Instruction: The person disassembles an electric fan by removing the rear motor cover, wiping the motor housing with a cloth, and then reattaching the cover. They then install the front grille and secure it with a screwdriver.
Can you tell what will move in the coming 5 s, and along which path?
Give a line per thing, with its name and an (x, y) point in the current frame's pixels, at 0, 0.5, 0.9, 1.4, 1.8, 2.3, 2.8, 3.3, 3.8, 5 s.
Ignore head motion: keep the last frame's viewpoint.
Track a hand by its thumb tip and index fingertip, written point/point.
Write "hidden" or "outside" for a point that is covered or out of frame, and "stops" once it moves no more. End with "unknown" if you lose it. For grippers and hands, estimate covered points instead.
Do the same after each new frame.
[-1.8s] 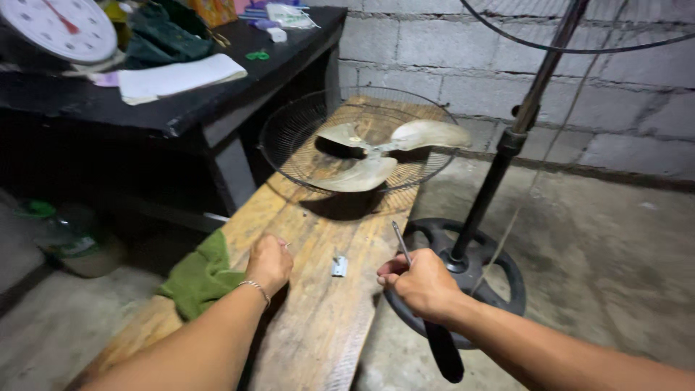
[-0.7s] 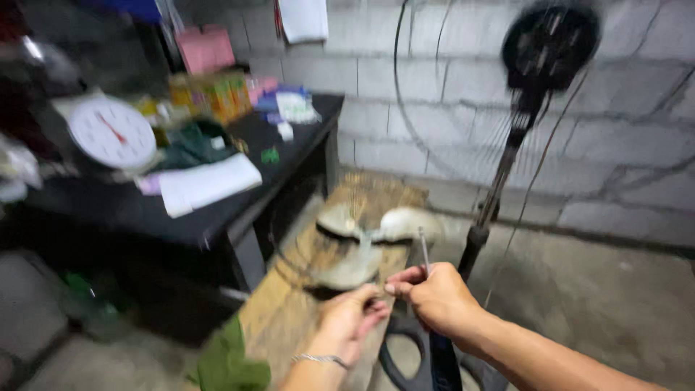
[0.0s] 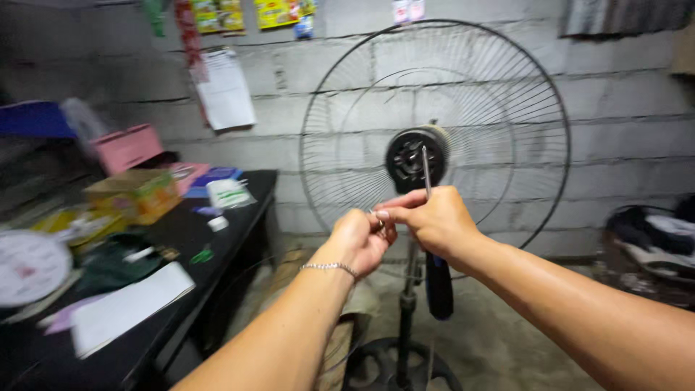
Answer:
blue and black screwdriver: (434, 239) (445, 196) (433, 188) (400, 181) (426, 181) (433, 186) (433, 189) (433, 193) (428, 194) (478, 190)
small metal screw: hidden hidden hidden hidden hidden hidden hidden (401, 142) (401, 127) (441, 118)
left hand: (381, 217)/(385, 207) (407, 157)/(404, 157) (410, 136)/(410, 152) (354, 132)/(360, 139) (361, 117)/(370, 127) (384, 125)/(392, 134) (391, 123)/(400, 138) (396, 128)/(406, 139) (391, 135)/(406, 154) (428, 155)/(434, 161)
right hand: (386, 213)/(384, 211) (412, 157)/(415, 158) (410, 142)/(411, 147) (382, 148)/(378, 149) (384, 142)/(377, 156) (395, 143)/(393, 157) (397, 149)/(389, 167) (403, 152)/(389, 165) (408, 152)/(400, 166) (449, 144)/(445, 163)

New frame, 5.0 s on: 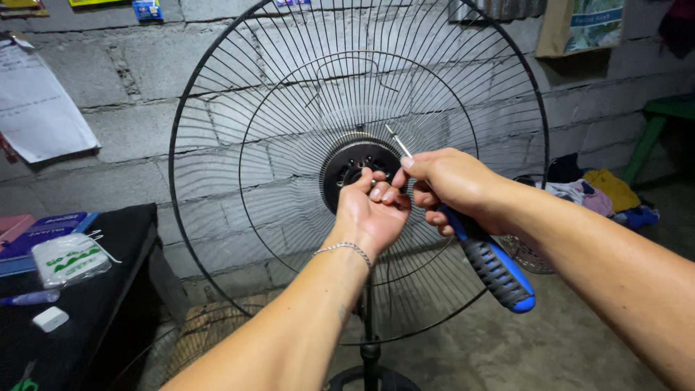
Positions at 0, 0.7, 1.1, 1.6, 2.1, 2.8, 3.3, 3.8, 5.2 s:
blue and black screwdriver: (454, 219) (432, 242) (431, 228) (429, 232) (431, 235) (438, 216) (437, 203) (431, 202) (418, 196)
small metal screw: (389, 128) (371, 171) (368, 170) (364, 166) (378, 143) (368, 166) (367, 167) hidden (360, 167)
left hand: (363, 169)/(375, 177) (370, 177)/(384, 202) (364, 179)/(373, 195) (347, 163)/(360, 189) (354, 162)/(364, 191) (352, 165)/(366, 185) (359, 164)/(370, 184) (371, 168)/(364, 184) (357, 168)/(366, 183)
right hand: (404, 162)/(403, 187) (392, 205)/(383, 218) (392, 199)/(384, 212) (389, 198)/(383, 210) (396, 184)/(388, 199) (392, 194)/(389, 210) (387, 185)/(390, 202) (366, 178)/(388, 200) (434, 223)/(441, 213)

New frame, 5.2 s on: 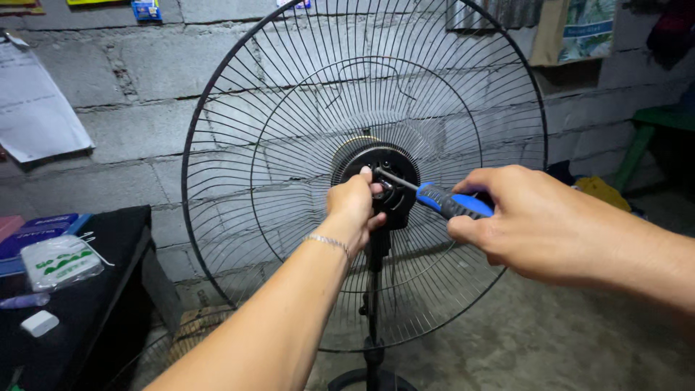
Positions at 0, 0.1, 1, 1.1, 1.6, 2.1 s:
left hand: (366, 172)/(375, 186) (376, 169)/(381, 184) (378, 169)/(391, 171) (381, 169)/(397, 171) (377, 169)/(391, 169) (378, 169)/(389, 169)
right hand: (453, 227)/(458, 216) (440, 215)/(456, 227) (453, 226)/(450, 203) (457, 204)/(445, 201) (453, 210)/(450, 184) (437, 216)/(465, 195)

